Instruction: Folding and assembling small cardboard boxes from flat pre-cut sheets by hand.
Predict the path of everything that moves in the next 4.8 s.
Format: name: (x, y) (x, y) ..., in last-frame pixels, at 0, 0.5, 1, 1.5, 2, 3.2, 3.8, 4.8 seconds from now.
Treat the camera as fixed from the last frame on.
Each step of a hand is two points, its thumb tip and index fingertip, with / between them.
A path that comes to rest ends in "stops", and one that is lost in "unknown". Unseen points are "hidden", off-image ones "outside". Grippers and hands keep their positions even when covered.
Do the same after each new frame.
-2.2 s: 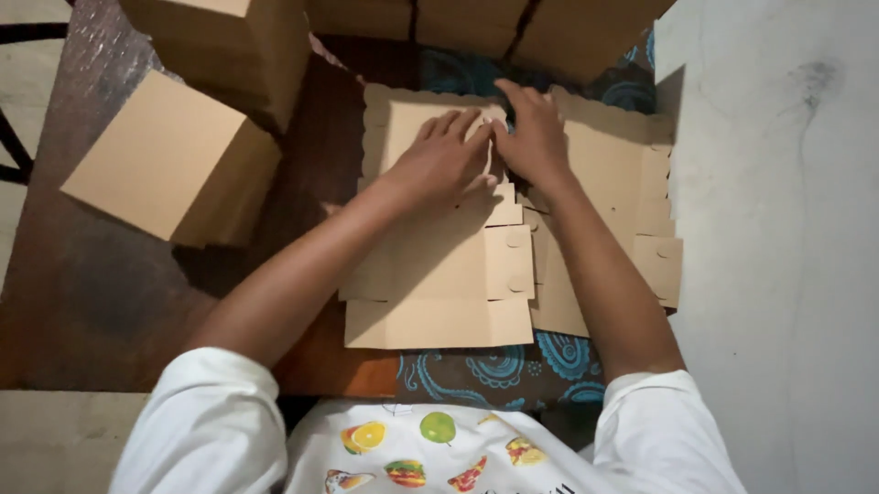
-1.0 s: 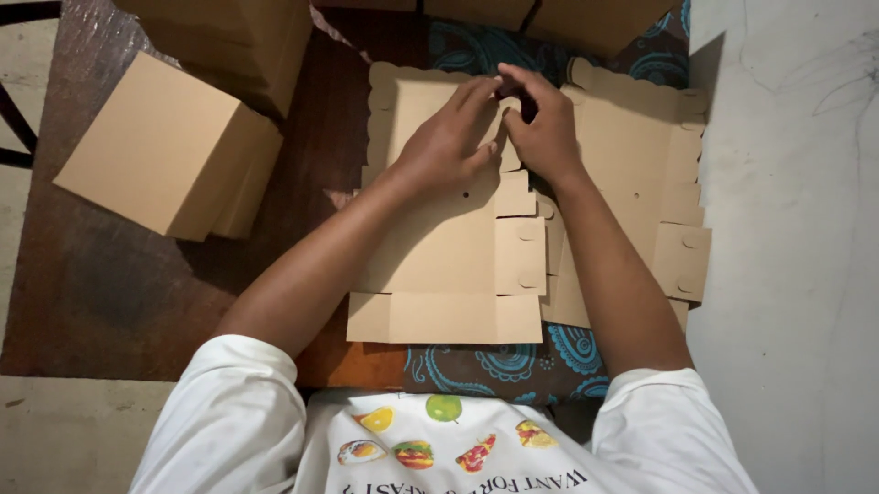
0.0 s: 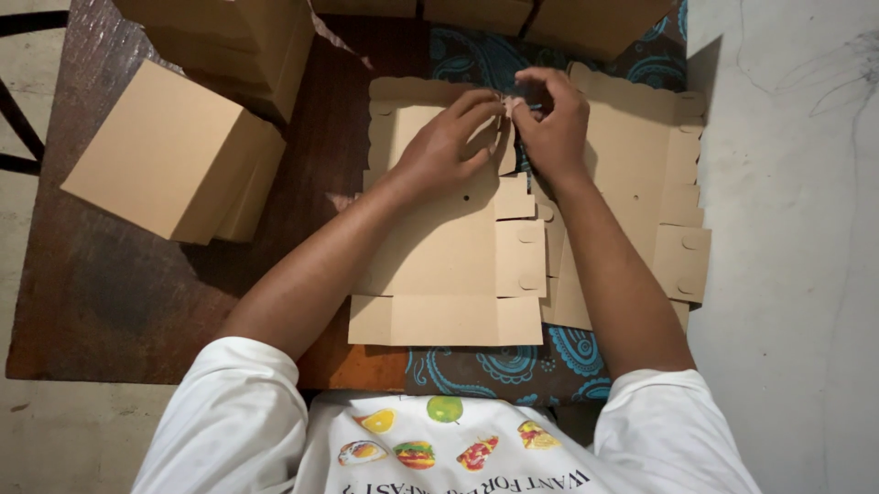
left hand: (491, 146)/(508, 109) (495, 149)/(509, 111) (494, 150)/(507, 111) (491, 148)/(509, 108) (495, 143)/(509, 108) (476, 137)/(496, 104) (472, 126)/(486, 107) (413, 82)/(409, 86)
right hand: (514, 99)/(514, 81) (515, 107)/(514, 88) (506, 109)/(508, 94) (507, 105)/(520, 90) (513, 103)/(513, 98) (495, 116)/(492, 106) (509, 106)/(501, 93) (453, 156)/(443, 121)

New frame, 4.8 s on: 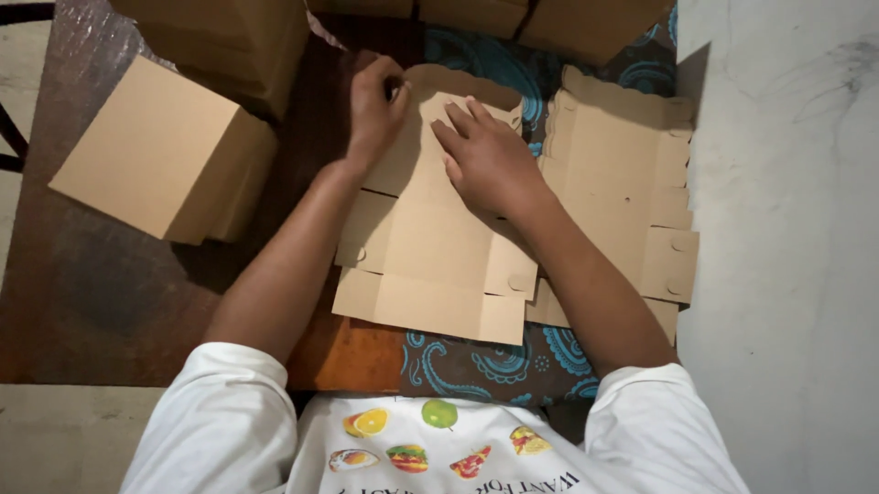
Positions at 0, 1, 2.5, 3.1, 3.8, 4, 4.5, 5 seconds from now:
brown cardboard clamshell box blank: (445, 206) (438, 209) (440, 210) (439, 208) (439, 192) (437, 190) (439, 172) (440, 170)
left hand: (407, 84)/(404, 88) (409, 82)/(405, 72) (420, 89)/(425, 81) (419, 88)/(411, 92) (435, 90)/(411, 60) (476, 212)/(475, 185) (461, 237)/(477, 147) (466, 237)/(507, 191)
right hand: (448, 158)/(438, 123) (427, 133)/(430, 78) (422, 138)/(416, 112) (427, 147)/(423, 81) (503, 89)/(485, 77) (549, 69)/(544, 62) (513, 154)/(504, 132) (515, 133)/(506, 116)

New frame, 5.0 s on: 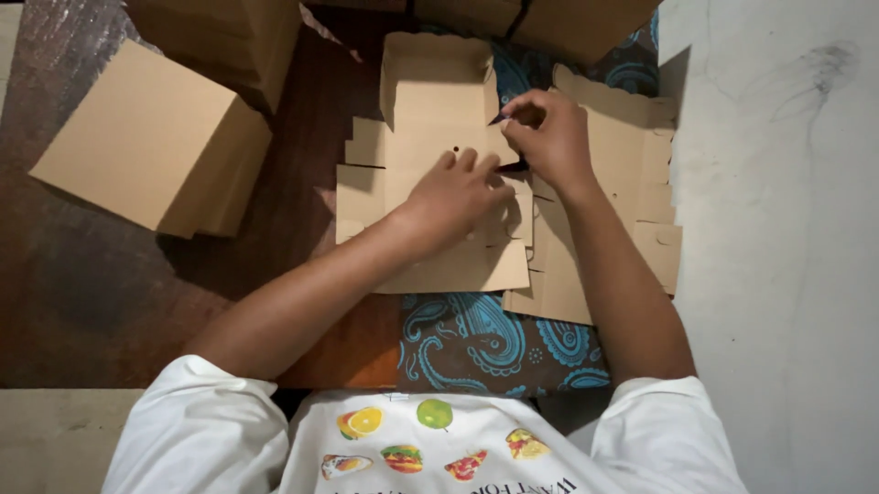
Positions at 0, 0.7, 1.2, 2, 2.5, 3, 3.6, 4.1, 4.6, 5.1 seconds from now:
brown cardboard clamshell box blank: (437, 165) (440, 166) (443, 163) (447, 165) (452, 162) (455, 161) (457, 161) (458, 161) (460, 162) (465, 159)
left hand: (462, 232)/(503, 186) (474, 208)/(504, 176) (496, 188)/(498, 186) (505, 185)/(510, 181) (512, 182)/(515, 162) (511, 188)/(520, 173) (516, 183)/(524, 175) (515, 183)/(523, 173) (513, 190)/(529, 176) (499, 203)/(513, 192)
right hand: (512, 129)/(503, 112) (493, 191)/(502, 190) (523, 187)/(528, 160) (515, 178)/(522, 151) (515, 180)/(521, 158) (515, 176)/(524, 160) (514, 179)/(522, 161) (523, 177)/(523, 158) (522, 183)/(529, 166) (527, 190)/(531, 172)

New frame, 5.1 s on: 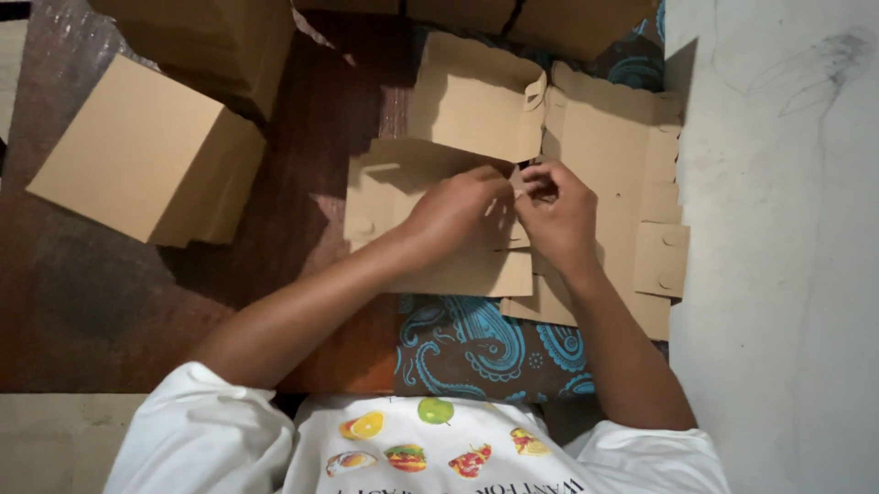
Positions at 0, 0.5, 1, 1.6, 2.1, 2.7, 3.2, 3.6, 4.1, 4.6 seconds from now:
left hand: (491, 209)/(506, 197) (384, 162)/(360, 141) (413, 198)/(396, 183) (375, 167)/(371, 139) (397, 153)/(388, 140) (397, 150)/(384, 137) (396, 144)/(393, 136) (399, 149)/(393, 148) (395, 167)/(389, 167) (507, 274)/(496, 239)
right hand: (520, 194)/(524, 175) (528, 192)/(527, 166) (441, 219)/(434, 157) (403, 219)/(410, 172) (404, 214)/(412, 153) (412, 214)/(409, 162) (420, 204)/(428, 147) (407, 211)/(407, 158) (406, 234)/(403, 215) (495, 223)/(493, 189)

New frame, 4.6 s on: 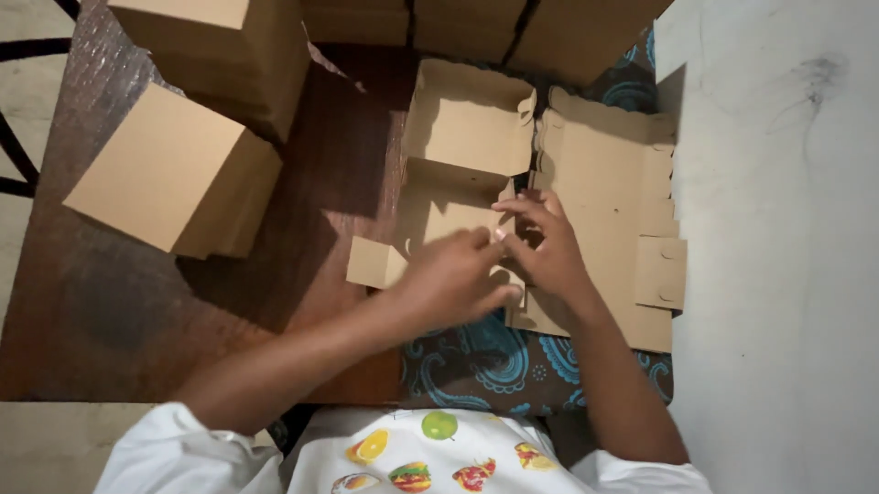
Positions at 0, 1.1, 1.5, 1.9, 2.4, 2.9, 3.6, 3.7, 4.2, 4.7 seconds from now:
brown cardboard clamshell box blank: (459, 187) (449, 188) (450, 179) stops
left hand: (509, 289)/(497, 255) (510, 266)/(502, 268) (504, 242)/(492, 251) (493, 234)/(484, 242) (500, 239)/(493, 236) (499, 239)/(491, 238) (506, 250)/(498, 238) (504, 250)/(499, 238) (493, 251)/(493, 235) (470, 245)/(468, 232)
right hand: (496, 240)/(494, 207) (508, 227)/(518, 193) (507, 239)/(516, 196) (504, 244)/(509, 209) (502, 242)/(507, 206) (504, 237)/(514, 216) (507, 228)/(519, 216) (507, 229)/(516, 225) (505, 240)/(509, 220) (513, 236)/(517, 211)

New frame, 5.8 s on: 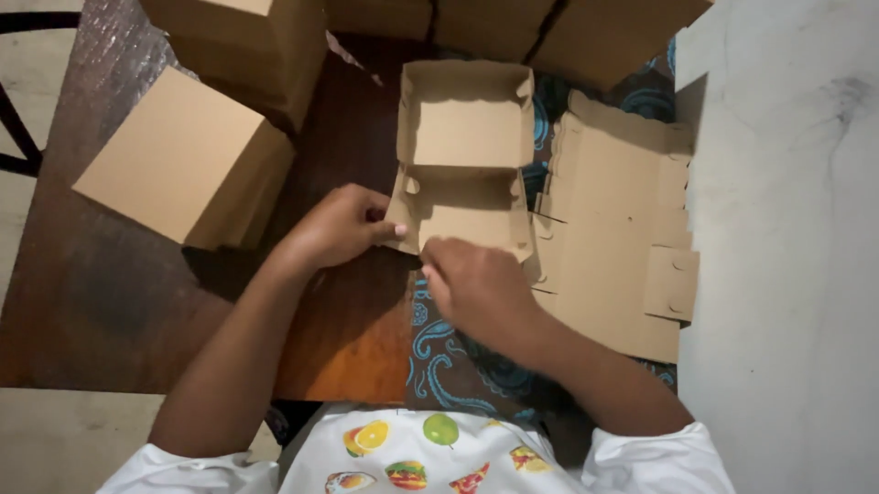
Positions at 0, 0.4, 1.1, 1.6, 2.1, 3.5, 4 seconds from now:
brown cardboard clamshell box blank: (463, 167) (473, 152) (485, 170) (491, 171) (479, 169) (489, 174) (481, 183)
left hand: (401, 234)/(402, 231) (420, 224)/(412, 230) (421, 231)/(420, 235) (414, 221)/(416, 216) (422, 228)/(410, 235) (404, 166)/(442, 127) (410, 217)/(438, 160)
right hand: (429, 274)/(424, 249) (436, 248)/(426, 235) (436, 242)/(425, 226) (432, 235)/(435, 212) (427, 237)/(413, 223) (559, 177)/(555, 132) (542, 204)/(534, 173)

